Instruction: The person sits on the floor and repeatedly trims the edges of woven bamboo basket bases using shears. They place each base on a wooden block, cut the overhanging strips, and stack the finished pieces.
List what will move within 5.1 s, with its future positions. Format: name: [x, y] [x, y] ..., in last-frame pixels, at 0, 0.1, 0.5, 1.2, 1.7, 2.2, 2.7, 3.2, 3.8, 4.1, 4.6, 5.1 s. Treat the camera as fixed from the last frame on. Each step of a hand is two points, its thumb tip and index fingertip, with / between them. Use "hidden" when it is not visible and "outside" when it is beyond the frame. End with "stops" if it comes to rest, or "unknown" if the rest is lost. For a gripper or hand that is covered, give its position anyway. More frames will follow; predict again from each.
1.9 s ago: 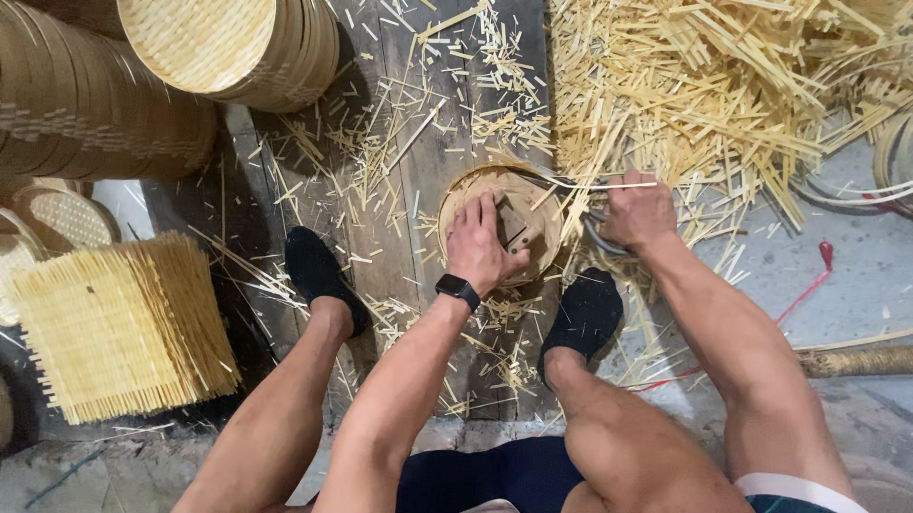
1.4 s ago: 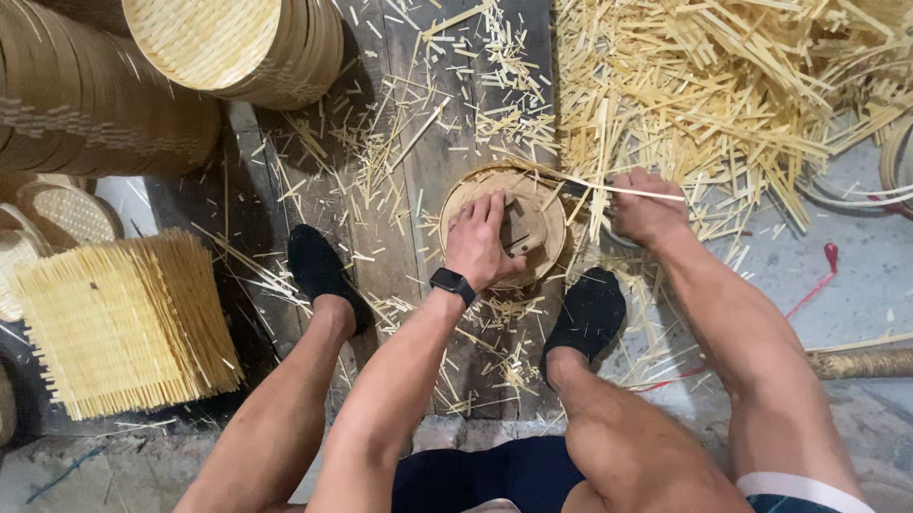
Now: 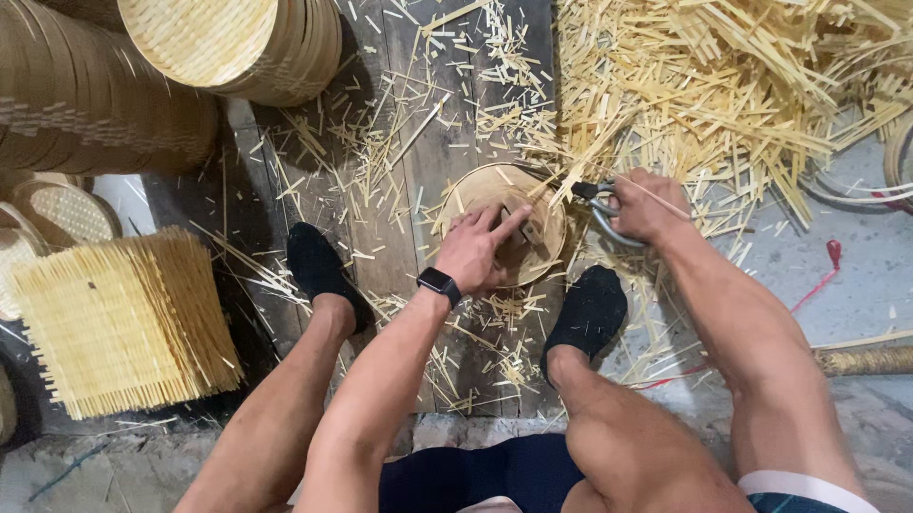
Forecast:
metal shears: [599, 202] [601, 204] [672, 245] [691, 144] [704, 145] stops
round wooden disc with handle: [502, 225] [503, 225] [501, 229] [505, 251] [528, 253] [523, 241] [532, 239] [537, 209] [543, 204] [559, 212] [596, 211] [584, 209]
round woven bamboo tray: [502, 225] [503, 225] [501, 229] [512, 240] [536, 241] [530, 230] [539, 227] [534, 203] [539, 195] [539, 189] [575, 183] [570, 183]
left hand: [508, 273]/[528, 203] [508, 274]/[530, 205] [501, 269]/[523, 206] [506, 174]/[499, 168] [547, 180]/[541, 177] [477, 205]/[465, 212] [477, 204]/[474, 205] [499, 241]/[505, 244] [519, 245]/[513, 234] [505, 241]/[504, 204] [534, 195]/[539, 165] [529, 179]/[529, 160]
right hand: [612, 206]/[620, 196] [615, 215]/[624, 203] [666, 260]/[695, 246] [676, 195]/[696, 184] [587, 216]/[592, 222] [581, 233]/[584, 241] [591, 224]/[587, 227] [580, 234]/[578, 237] [588, 227]/[604, 221] [550, 231]/[619, 178] [562, 236]/[628, 181] [557, 229]/[625, 180]

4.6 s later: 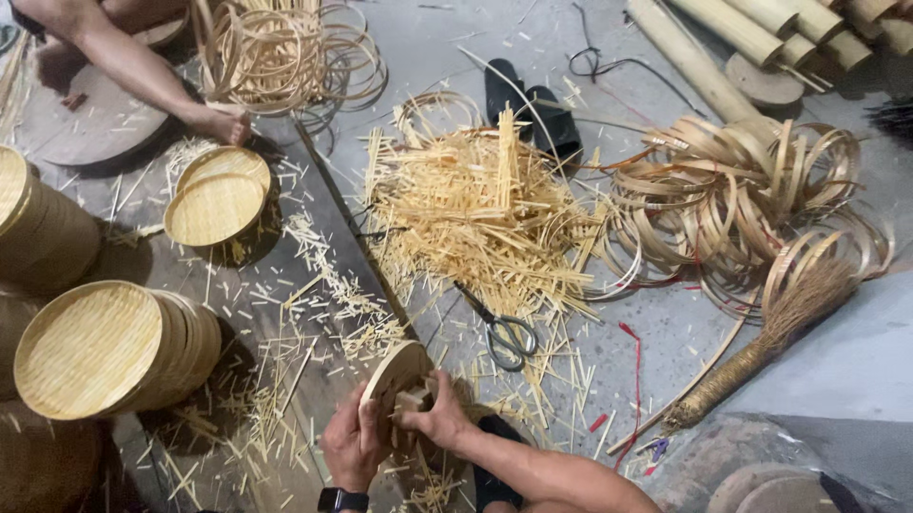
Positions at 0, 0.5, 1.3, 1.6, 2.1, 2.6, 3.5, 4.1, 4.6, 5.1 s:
round wooden disc with handle: [401, 388] [399, 393] [389, 428] [411, 424] [400, 430] [333, 465] stops
round woven bamboo tray: [388, 382] [386, 384] [299, 436] [301, 441] [327, 428] [348, 440] [364, 450] [354, 424] [34, 400] [37, 406]
left hand: [363, 400]/[363, 384] [356, 393]/[356, 385] [212, 466]/[231, 478] [203, 478]/[221, 481] [232, 477]/[248, 467] [264, 495]/[290, 493] outside outside/[329, 497] [51, 462]/[64, 451] [67, 457]/[55, 447]
right hand: [396, 420]/[429, 370] [397, 421]/[430, 372] [428, 442]/[416, 412] [466, 390]/[444, 395] [444, 396]/[448, 408] [409, 421]/[412, 424] [399, 467]/[413, 459] [432, 473]/[436, 475] [441, 468]/[445, 470] [442, 474]/[446, 473]

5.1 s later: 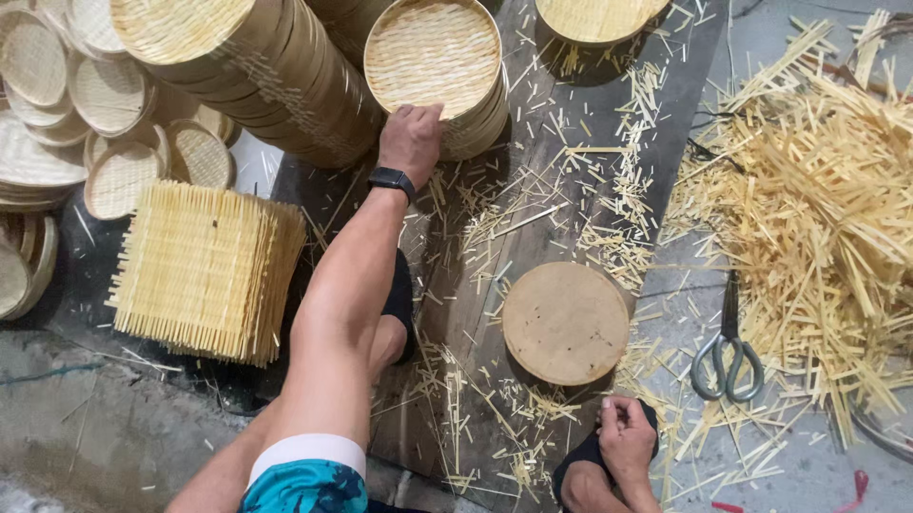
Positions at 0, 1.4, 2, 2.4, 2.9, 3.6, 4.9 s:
round woven bamboo tray: [432, 54] [462, 84] [462, 84] [462, 84] [462, 84] [462, 84] hidden
square woven bamboo mat: [185, 271] [185, 271] [184, 260] [306, 236] [577, 312] [633, 326] [699, 340]
left hand: [438, 121]/[439, 106] [241, 269]/[212, 253] [211, 270]/[194, 273] [277, 296]/[272, 301] [526, 362]/[528, 353] [523, 304]/[518, 301] [456, 255]/[440, 238]
right hand: [606, 402]/[607, 402] [614, 393]/[616, 394] [613, 389]/[616, 394] [616, 381]/[613, 386] [630, 343]/[638, 336] [714, 382]/[720, 375] outside

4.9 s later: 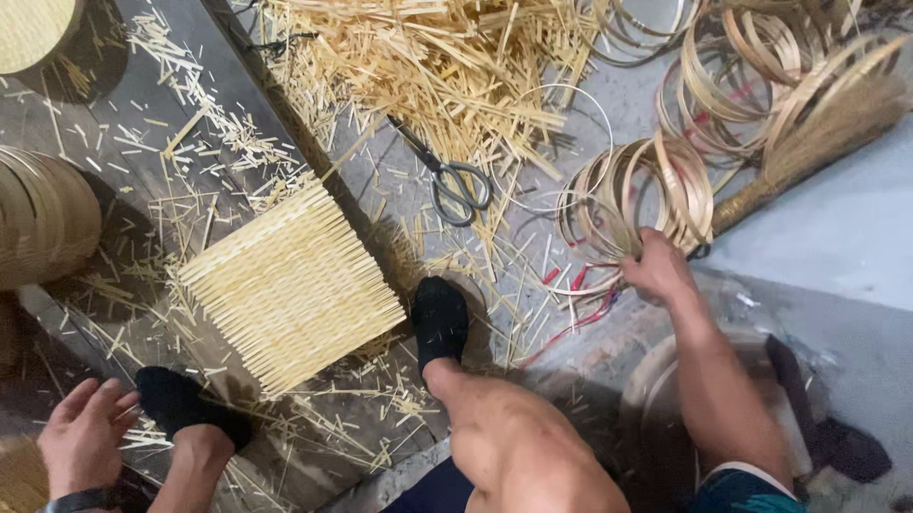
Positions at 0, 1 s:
bundle of bamboo hoops: [638, 197] [695, 329]
left hand: [111, 385]/[91, 381] [360, 285]/[375, 278]
right hand: [623, 257]/[637, 234] [569, 304]/[597, 282]

